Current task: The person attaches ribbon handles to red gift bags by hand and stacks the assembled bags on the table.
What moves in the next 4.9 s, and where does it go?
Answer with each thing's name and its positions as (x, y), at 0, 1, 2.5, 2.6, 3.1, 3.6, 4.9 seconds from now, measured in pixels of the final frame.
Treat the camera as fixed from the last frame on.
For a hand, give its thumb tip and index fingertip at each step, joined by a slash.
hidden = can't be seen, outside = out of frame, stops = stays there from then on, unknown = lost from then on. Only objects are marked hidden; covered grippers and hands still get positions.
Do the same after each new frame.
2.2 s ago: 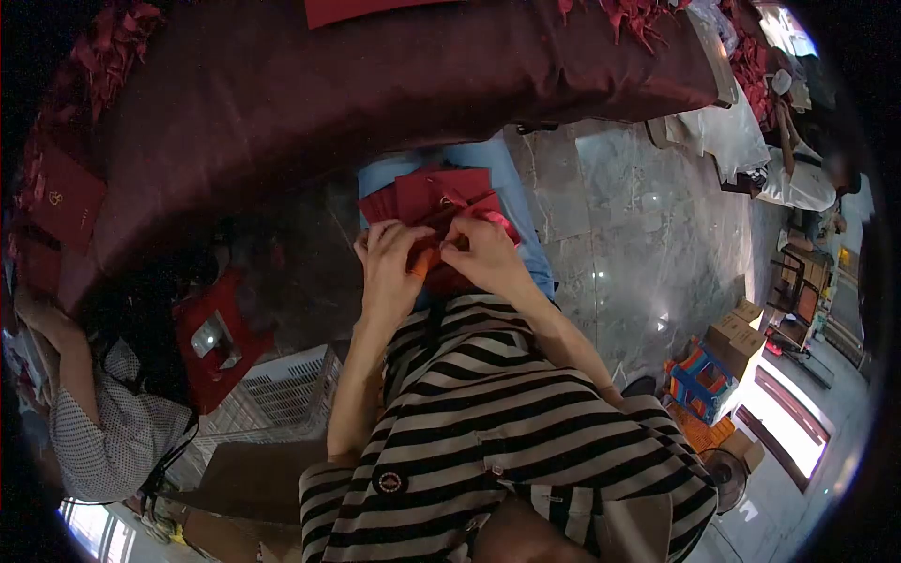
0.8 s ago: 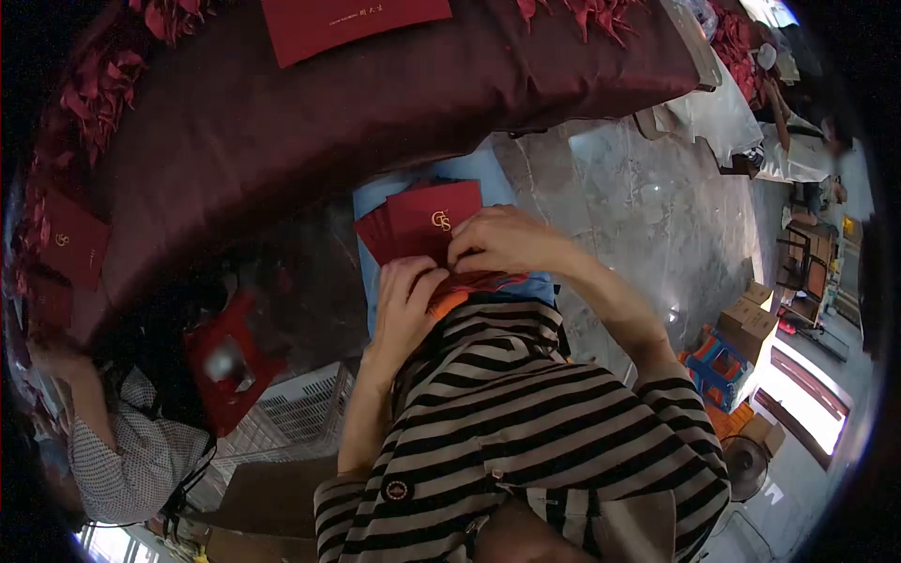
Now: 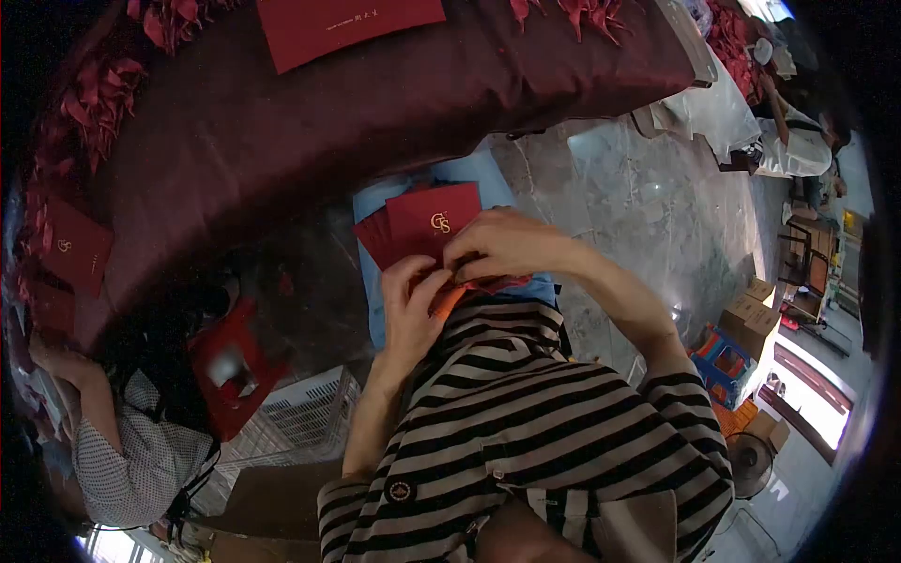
red gift bag with gold logo: (462, 286) (449, 287) (433, 278) (431, 278) (434, 284) (445, 282) (448, 269)
red satin ribbon: (490, 283) (473, 179) (381, 218) (379, 219) (368, 229) hidden hidden
red satin ribbon: hidden hidden (454, 233) (452, 233) (498, 209) (509, 215) (543, 220)
left hand: (453, 291)/(449, 270) (443, 303)/(424, 232) (429, 248)/(432, 227) (428, 248)/(431, 227) (424, 254)/(429, 229) (440, 263)/(448, 246) (417, 224)/(406, 202)
right hand: (462, 274)/(458, 270) (581, 77)/(573, 57) (458, 249)/(461, 242) (454, 248)/(457, 241) (449, 248)/(452, 237) (461, 265)/(468, 244) (638, 232)/(611, 205)

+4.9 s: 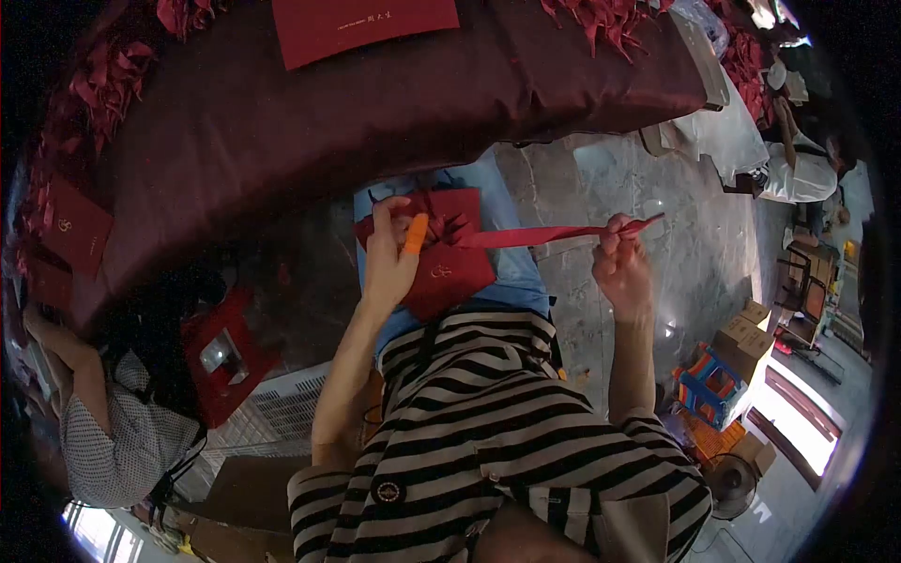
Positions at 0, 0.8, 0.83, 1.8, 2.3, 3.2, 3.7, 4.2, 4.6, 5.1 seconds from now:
red gift bag with gold logo: (443, 276) (436, 283) (433, 284) (421, 293) (420, 291) (449, 291) (447, 288) (492, 292) (507, 209) outside
red satin ribbon: hidden (389, 232) (387, 233) (392, 234) (394, 231) (401, 242) (470, 229) (556, 215) (491, 34) hidden
red satin ribbon: (542, 234) (449, 239) (449, 240) (458, 243) (460, 242) (451, 296) (461, 290) (528, 211) (624, 113) outside
left hand: (416, 229)/(407, 206) (406, 288)/(417, 259) (406, 288)/(414, 258) (412, 290)/(410, 266) (405, 285)/(410, 262) (430, 294)/(431, 278) (446, 288)/(391, 245) (460, 320)/(456, 284) (419, 231)/(354, 109) (343, 51)/outside
right hand: (636, 253)/(611, 224) (461, 273)/(466, 265) (452, 275)/(457, 267) (422, 276)/(431, 271) (420, 278)/(424, 271) (440, 263)/(437, 255) (452, 280)/(455, 274) (579, 162)/(562, 165) (692, 78)/(673, 45) (582, 55)/(579, 38)

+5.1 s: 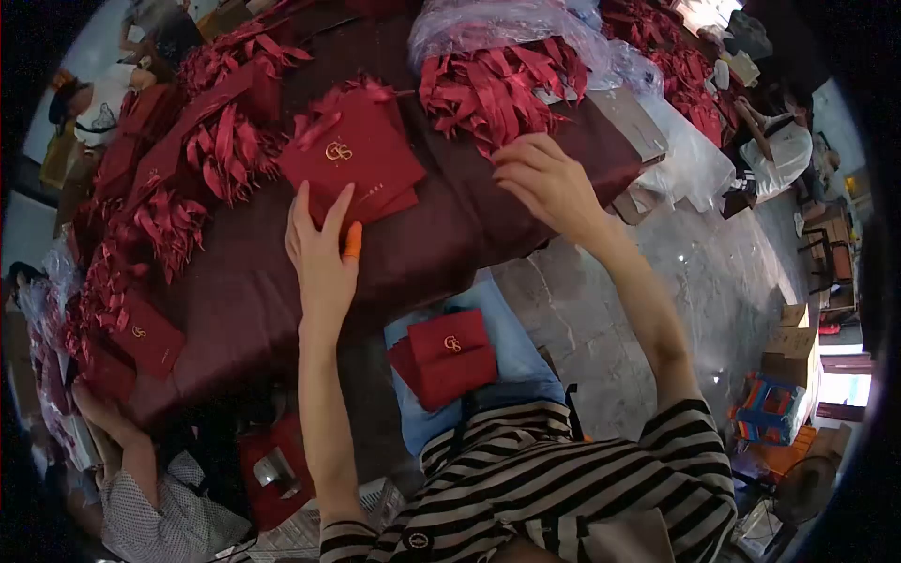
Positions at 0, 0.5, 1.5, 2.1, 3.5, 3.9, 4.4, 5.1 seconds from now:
red gift bag with gold logo: (352, 159) (353, 202) stops
red gift bag with gold logo: (453, 355) (453, 355) (463, 359) (450, 387) (458, 384) (452, 393) (452, 390) (464, 380)
red satin ribbon: (494, 146) (664, 239) (507, 326) (502, 337) (500, 335) (507, 337) (514, 346) (530, 333)
left hand: (352, 228)/(347, 189) (421, 317)/(426, 295) (467, 371)/(456, 333) (438, 365)/(438, 351) (448, 375)/(451, 359) (451, 374)/(452, 368) (436, 353)/(440, 349) (450, 370)/(450, 350)
right hand: (511, 187)/(504, 176) (785, 306)/(777, 281) (486, 349)/(484, 347) (467, 369)/(468, 365) (464, 364)/(465, 352) (473, 380)/(473, 369) (488, 398)/(476, 365) (599, 303)/(582, 308)

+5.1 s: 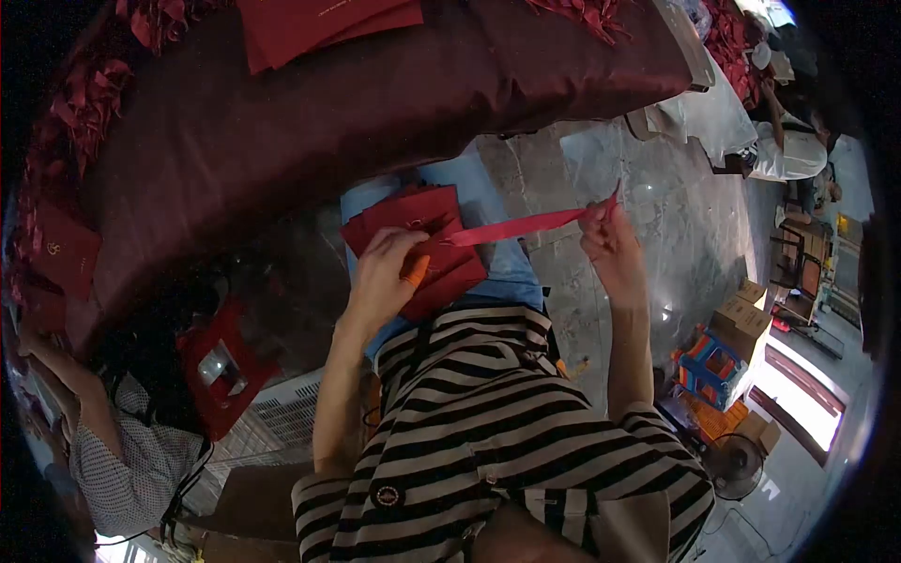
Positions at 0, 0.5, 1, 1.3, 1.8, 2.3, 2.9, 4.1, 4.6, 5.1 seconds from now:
red gift bag with gold logo: (441, 273) (438, 272) (417, 279) (415, 278) (414, 283) (439, 280) (445, 288) (405, 289) (420, 292) (415, 296)
red satin ribbon: (528, 225) (534, 251) (447, 242) (445, 241) (455, 242) (442, 280) (460, 289) (417, 224) (388, 236) (403, 225)
red satin ribbon: hidden hidden hidden hidden hidden hidden hidden (638, 27) (747, 185) (470, 196)
left hand: (420, 256)/(422, 231) (396, 269)/(400, 239) (388, 276)/(383, 252) (390, 278)/(389, 255) (395, 279)/(394, 255) (410, 280)/(405, 264) (434, 297)/(403, 257) (435, 282)/(443, 239) (400, 268)/(387, 250) (398, 268)/(402, 243)
right hand: (617, 211)/(597, 211) (572, 219)/(561, 224) (410, 277)/(419, 276) (411, 274)/(419, 273) (401, 269)/(412, 265) (408, 236)/(408, 220) (451, 277)/(449, 271) (695, 100)/(702, 96) (811, 262)/(807, 231) (437, 261)/(435, 251)

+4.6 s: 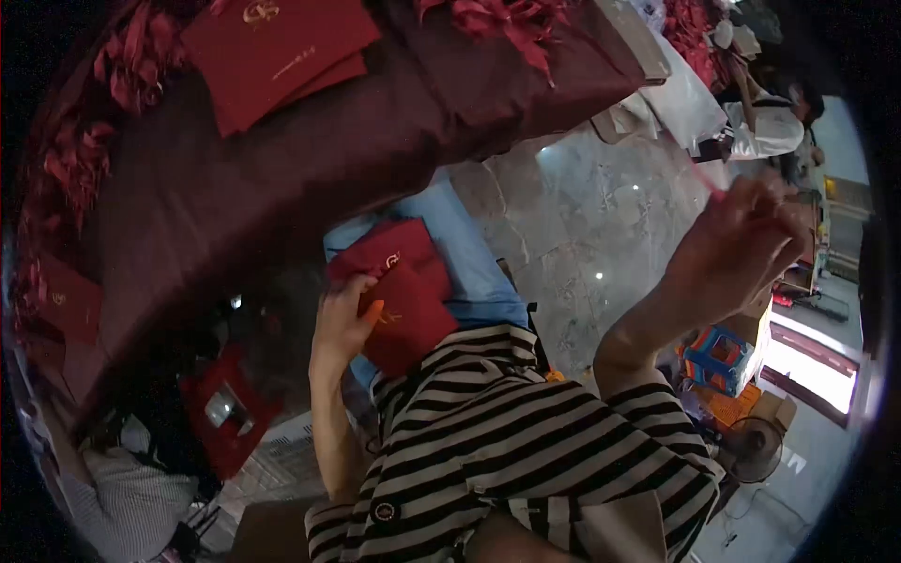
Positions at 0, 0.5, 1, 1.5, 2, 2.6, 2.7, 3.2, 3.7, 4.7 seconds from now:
red satin ribbon: (369, 272) (382, 259) (379, 260) (381, 260) (382, 262) (379, 256) (381, 255) (366, 264) (350, 274) (353, 276)
red satin ribbon: (693, 172) (440, 225) (434, 209) (436, 212) (448, 236) (490, 300) (485, 276) (499, 246) (438, 269) (430, 269)
left hand: (383, 300)/(369, 284) (381, 301)/(383, 276) (387, 303)/(388, 281) (397, 310)/(400, 290) (402, 304)/(406, 295) (350, 275)/(356, 258) (351, 274)/(356, 258) (377, 316)/(385, 288) (382, 324)/(377, 292) (383, 325)/(377, 296)
right hand: (776, 235)/(766, 203) (416, 290)/(413, 281) (415, 293)/(414, 285) (414, 291)/(416, 276) (417, 321)/(419, 300) (579, 334)/(515, 317) (606, 291)/(563, 277) (590, 201)/(572, 194) (395, 307)/(397, 298) (391, 312)/(394, 304)

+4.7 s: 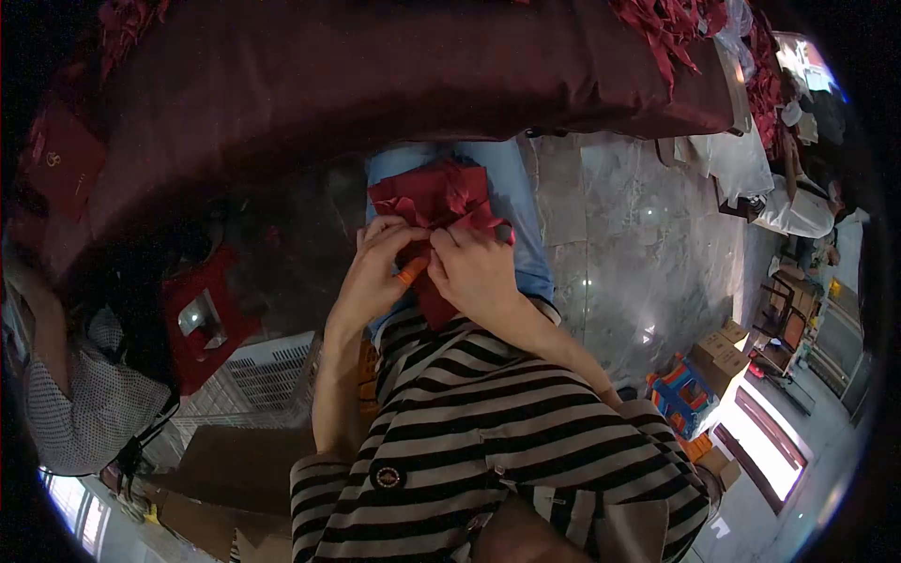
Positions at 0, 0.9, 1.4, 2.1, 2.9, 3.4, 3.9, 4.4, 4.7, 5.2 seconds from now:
red gift bag with gold logo: (438, 281) (441, 281) (452, 277) (479, 269) (485, 281) (511, 288) outside outside outside outside
red satin ribbon: (403, 205) (408, 205) (414, 205) (438, 205) (521, 216) (576, 226) hidden hidden hidden hidden
red satin ribbon: (491, 222) (497, 222) (503, 216) (513, 243) (527, 272) (574, 216) outside hidden hidden hidden
red satin ribbon: hidden hidden hidden hidden hidden hidden (672, 69) (686, 57) (764, 208) (513, 204)
left hand: (420, 266)/(424, 234) (423, 264)/(427, 235) (434, 261)/(434, 234) (465, 256)/(461, 238) (476, 280)/(487, 258) (485, 308)/(483, 267) unknown
right hand: (435, 255)/(443, 248) (446, 249)/(453, 245) (448, 250)/(455, 233) (485, 191)/(482, 167) (483, 262)/(482, 249) (587, 170)/(571, 171) (691, 116)/(695, 88) (671, 138)/(676, 126) (826, 349)/(833, 336) (504, 199)/(504, 190)

